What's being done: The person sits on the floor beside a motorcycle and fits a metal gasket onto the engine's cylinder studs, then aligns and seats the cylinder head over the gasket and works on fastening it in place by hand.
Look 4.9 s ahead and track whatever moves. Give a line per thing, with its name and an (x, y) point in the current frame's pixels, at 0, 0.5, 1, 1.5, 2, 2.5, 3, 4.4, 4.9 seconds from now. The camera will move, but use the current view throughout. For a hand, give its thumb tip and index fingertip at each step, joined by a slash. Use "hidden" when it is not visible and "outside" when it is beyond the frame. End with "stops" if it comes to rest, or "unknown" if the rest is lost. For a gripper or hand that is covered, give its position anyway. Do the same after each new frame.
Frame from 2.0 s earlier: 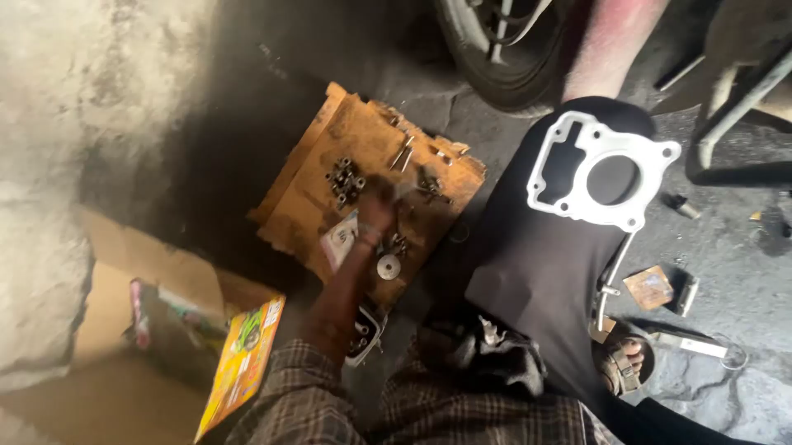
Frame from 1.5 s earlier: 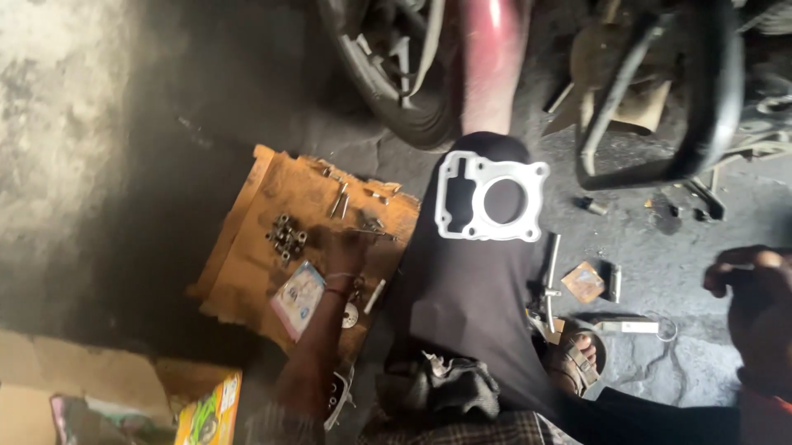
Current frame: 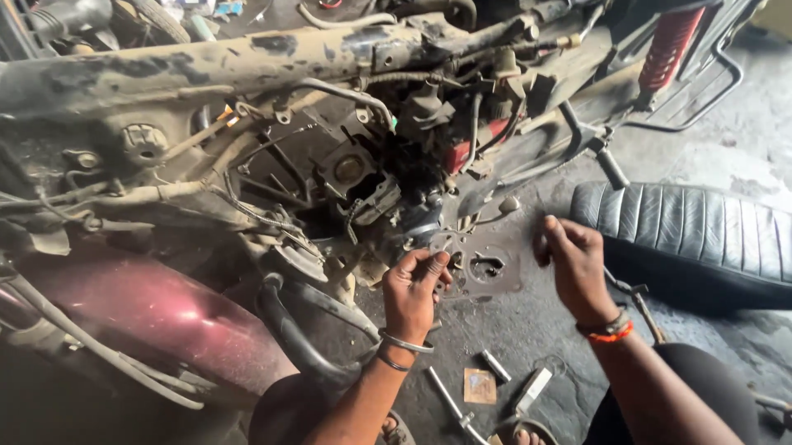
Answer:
silver metal cylinder gasket: (476, 265) (477, 244) (471, 262) (482, 290) (480, 297) (470, 237) (467, 257) (475, 266) (472, 262)
left hand: (446, 258)/(447, 263) (457, 266)/(455, 261) (446, 268)/(449, 263) (456, 274)/(458, 260) (454, 279)/(458, 263) (461, 277)/(465, 274) (448, 276)/(449, 287) (460, 285)/(457, 294) (453, 278)/(451, 291)
right hand: (539, 229)/(537, 247) (512, 244)/(507, 242) (533, 238)/(531, 238) (484, 283)/(488, 279) (505, 272)/(508, 280) (505, 254)/(499, 257) (512, 259)/(513, 253) (518, 253)/(519, 250) (499, 260)/(498, 266)

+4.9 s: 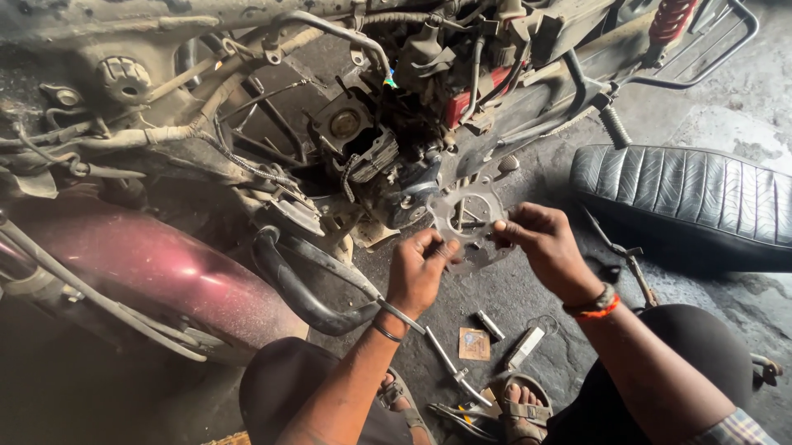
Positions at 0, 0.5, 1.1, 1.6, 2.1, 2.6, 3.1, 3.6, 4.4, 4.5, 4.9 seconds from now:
silver metal cylinder gasket: (474, 222) (496, 260) (501, 280) (495, 274) (486, 273) (472, 295) (482, 258) (488, 262) (481, 260) (478, 268) (476, 288)
left hand: (452, 239)/(449, 253) (471, 268)/(469, 275) (468, 271)/(466, 274) (465, 261)/(461, 264) (458, 257)/(458, 262) (468, 265)/(460, 258) (457, 258)/(458, 239) (460, 260)/(453, 218) (461, 257)/(455, 226) (459, 257)/(457, 234) (465, 265)/(471, 257)
right hand: (501, 222)/(499, 228) (506, 233)/(508, 234) (490, 259)/(501, 264) (496, 251)/(484, 235) (515, 218)/(499, 212) (480, 269)/(475, 274) (486, 244)/(489, 240) (503, 222)/(498, 233) (500, 219)/(489, 225) (496, 226)/(484, 227) (476, 260)/(479, 264)

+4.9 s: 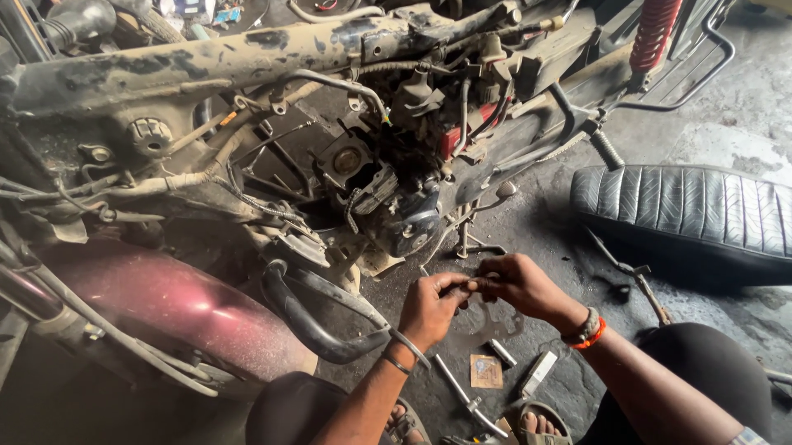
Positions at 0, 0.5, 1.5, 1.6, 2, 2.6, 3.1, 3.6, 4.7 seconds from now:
silver metal cylinder gasket: (478, 315) (476, 313) (475, 281) (470, 289) (467, 292) (462, 297) (472, 317) (458, 314) (465, 287)
left hand: (465, 293)/(471, 285) (464, 286)/(457, 282) (448, 280)/(437, 256) (446, 282)/(441, 260) (446, 283)/(444, 263) (440, 284)/(440, 264) (457, 290)/(455, 290) (449, 290)/(444, 278) (448, 288)/(435, 252)
right hand: (475, 287)/(479, 291) (467, 298)/(459, 292) (482, 258)/(475, 267) (481, 264)/(474, 261) (490, 254)/(480, 253) (486, 254)/(481, 262) (469, 283)/(468, 289) (463, 284)/(468, 285) (480, 259)/(478, 256)

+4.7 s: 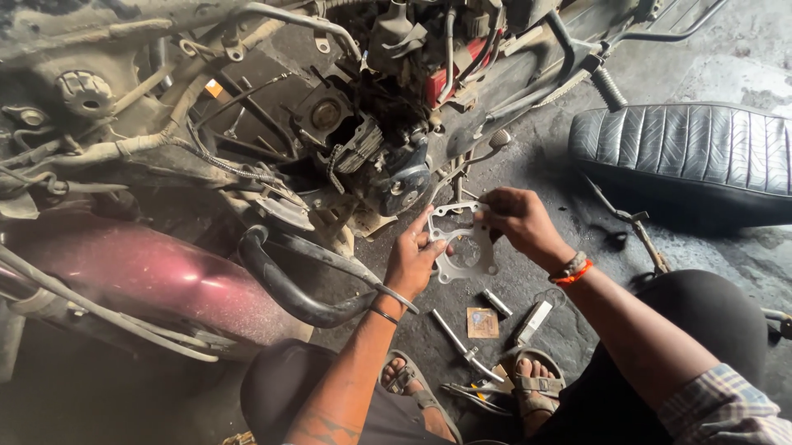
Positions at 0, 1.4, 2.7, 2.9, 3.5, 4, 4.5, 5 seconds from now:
silver metal cylinder gasket: (462, 242) (465, 267) (466, 269) (461, 258) (459, 247) (445, 215) (333, 133) (328, 140)
left hand: (444, 243)/(430, 206) (444, 239)/(443, 228) (447, 241)/(428, 261) (438, 234)/(424, 256) (419, 231)/(422, 246) (414, 258)/(391, 225) (293, 116)/(294, 110) (291, 133)/(297, 132)
right hand: (478, 212)/(475, 208) (458, 240)/(457, 241) (486, 204)/(476, 201) (493, 205)/(484, 205) (481, 242)/(487, 251) (485, 221)/(480, 220) (360, 136)/(360, 129) (366, 129)/(363, 128)

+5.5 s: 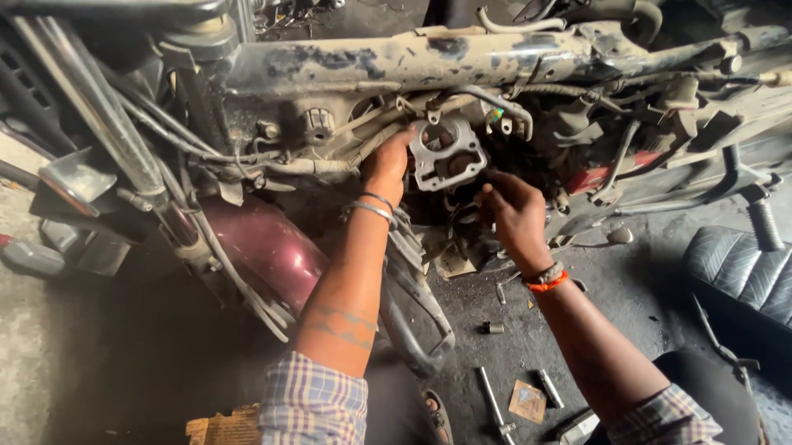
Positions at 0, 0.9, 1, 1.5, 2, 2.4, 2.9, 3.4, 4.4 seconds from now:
silver metal cylinder gasket: (444, 151) (448, 167) (451, 169) (454, 172) (452, 172) (453, 169) (453, 168) (459, 166) (462, 169)
left hand: (411, 130)/(413, 134) (419, 148)/(414, 145) (419, 146)/(413, 143) (428, 159)/(422, 150) (421, 162)/(420, 152) (422, 160)/(422, 150) (424, 157)/(424, 146) (441, 144)/(435, 139) (450, 128)/(447, 132)
right hand: (491, 182)/(488, 173) (480, 181)/(484, 167) (480, 181)/(484, 167) (481, 187)/(486, 172) (485, 186)/(487, 172) (485, 184)/(486, 170) (483, 181)/(485, 164) (486, 179)/(490, 161) (494, 177)/(497, 159)

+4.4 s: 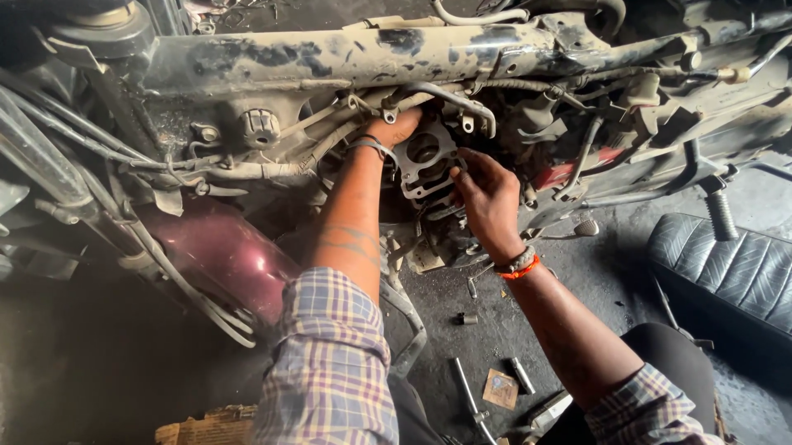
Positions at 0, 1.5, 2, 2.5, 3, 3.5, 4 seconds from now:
left hand: (417, 113)/(415, 117) (416, 122)/(411, 122) (422, 117)/(418, 120) (424, 123)/(418, 124) (426, 130)/(424, 134) (402, 105)/(430, 112) (426, 113)/(439, 115)
right hand: (454, 171)/(457, 150) (440, 163)/(445, 139) (444, 160)/(443, 136) (436, 161)/(444, 135) (431, 163)/(444, 139) (439, 161)/(434, 140) (434, 159)/(434, 144)

